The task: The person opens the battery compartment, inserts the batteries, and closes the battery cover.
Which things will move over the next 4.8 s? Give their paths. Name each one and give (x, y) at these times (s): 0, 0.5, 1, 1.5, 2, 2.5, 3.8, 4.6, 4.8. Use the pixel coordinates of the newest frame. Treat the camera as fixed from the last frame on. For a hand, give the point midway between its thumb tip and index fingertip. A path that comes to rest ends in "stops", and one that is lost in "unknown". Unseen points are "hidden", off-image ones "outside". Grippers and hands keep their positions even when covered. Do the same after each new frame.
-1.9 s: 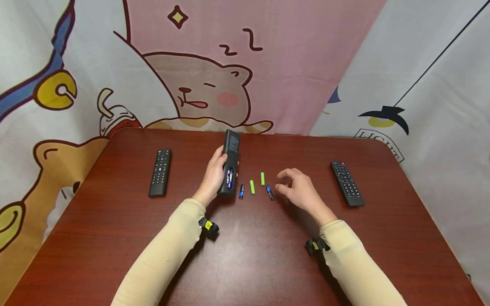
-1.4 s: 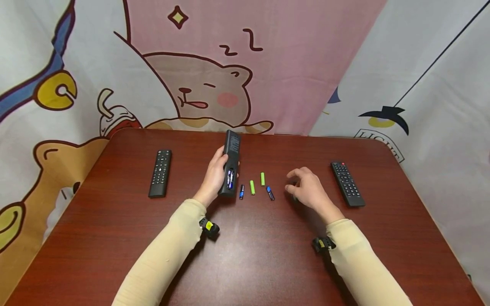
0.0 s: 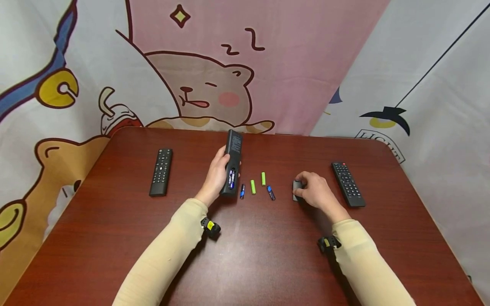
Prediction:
black remote with white buttons: (232, 163) (232, 164) (234, 164) (234, 164) (235, 165) (236, 165) (240, 165) stops
dark grey battery cover: (296, 190) (294, 191) (290, 188) (284, 188) (280, 187) (276, 186) (265, 182) (257, 180) (255, 180)
left hand: (234, 148) (236, 148) (236, 149) (236, 150) (237, 150) (238, 150) (242, 151) stops
right hand: (301, 185) (302, 182) (299, 180) (293, 179) (289, 179) (285, 177) (274, 174) (265, 173) (263, 172)

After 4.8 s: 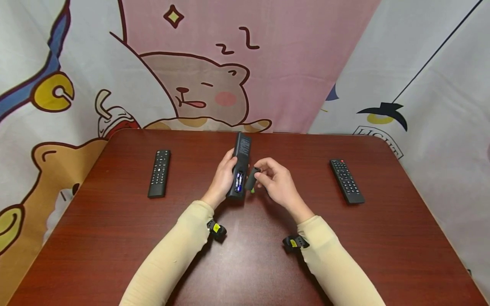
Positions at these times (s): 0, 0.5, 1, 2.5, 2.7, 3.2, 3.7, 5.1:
black remote with white buttons: (240, 165) (243, 165) (243, 165) (244, 164) (244, 164) (244, 164) (243, 165) (226, 167)
dark grey battery cover: (252, 179) (248, 179) (244, 180) (241, 182) (241, 182) (241, 182) (239, 183) hidden
left hand: (243, 151) (245, 152) (246, 152) (247, 152) (247, 151) (247, 151) (246, 152) (233, 151)
right hand: (260, 171) (256, 171) (253, 172) (251, 174) (251, 174) (253, 175) (252, 177) (269, 173)

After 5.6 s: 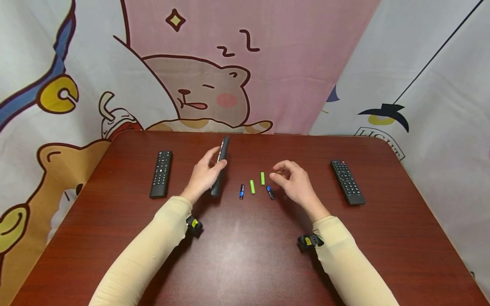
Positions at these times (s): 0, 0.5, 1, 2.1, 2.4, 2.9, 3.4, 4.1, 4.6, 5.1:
black remote with white buttons: (220, 168) (216, 168) (212, 165) (206, 166) (205, 167) (204, 167) (203, 166) (202, 166) (197, 172) (197, 172)
black remote with dark buttons and red power button: (348, 182) (348, 182) (348, 182) (348, 182) (348, 182) (338, 172) (339, 172) (334, 172) (325, 170) (315, 169)
left hand: (228, 152) (222, 155) (217, 157) (212, 160) (210, 160) (209, 161) (209, 163) (208, 161) (211, 159) (216, 158)
right hand: (278, 173) (287, 172) (298, 172) (330, 171) (338, 172) (348, 174) (351, 177) (348, 174) (337, 169) (327, 166)

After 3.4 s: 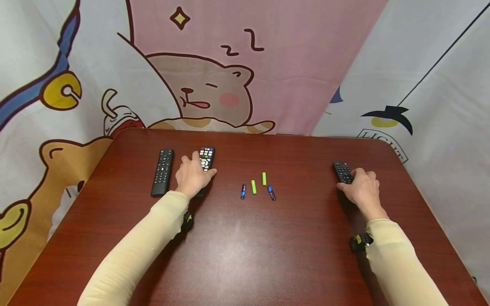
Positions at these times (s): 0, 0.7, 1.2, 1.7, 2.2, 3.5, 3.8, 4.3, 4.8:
black remote with dark buttons and red power button: (345, 174) (340, 174) (332, 172) (322, 171) (311, 170) (281, 169) (275, 169) stops
black battery cover: hidden hidden hidden hidden hidden (291, 180) (286, 179) (282, 179) (276, 175)
left hand: (210, 162) (210, 161) (213, 159) (218, 157) (222, 155) (242, 153) (249, 154) (263, 159) (279, 169)
right hand: (354, 179) (351, 176) (339, 170) (330, 167) (320, 165) (298, 163) (295, 163) (292, 161) (286, 161)

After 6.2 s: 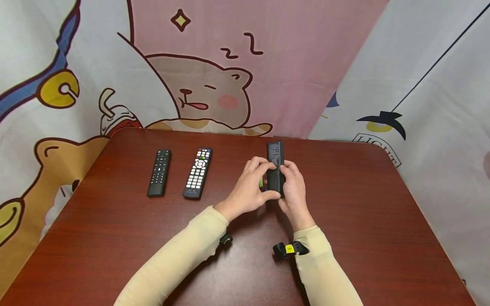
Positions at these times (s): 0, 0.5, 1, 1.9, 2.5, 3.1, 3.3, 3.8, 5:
black battery cover: (273, 180) (270, 181) (267, 182) (252, 179) (239, 180) (233, 185) (231, 187) (229, 189) (230, 195)
left hand: (284, 181) (280, 181) (272, 175) (255, 172) (245, 172) (239, 176) (239, 178) (236, 181) (241, 181)

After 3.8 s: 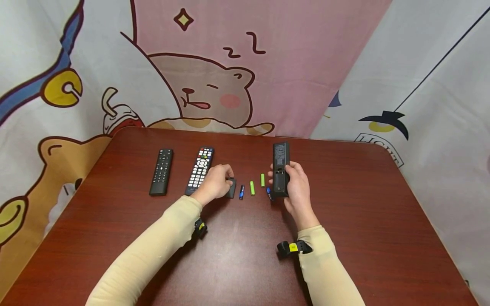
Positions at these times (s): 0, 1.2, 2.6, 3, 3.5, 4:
blue and black battery: (241, 192) (241, 192) (242, 192) (243, 191) (249, 187) (254, 184)
left hand: (237, 180) (243, 181) (249, 193) (250, 193) (256, 189) (261, 184)

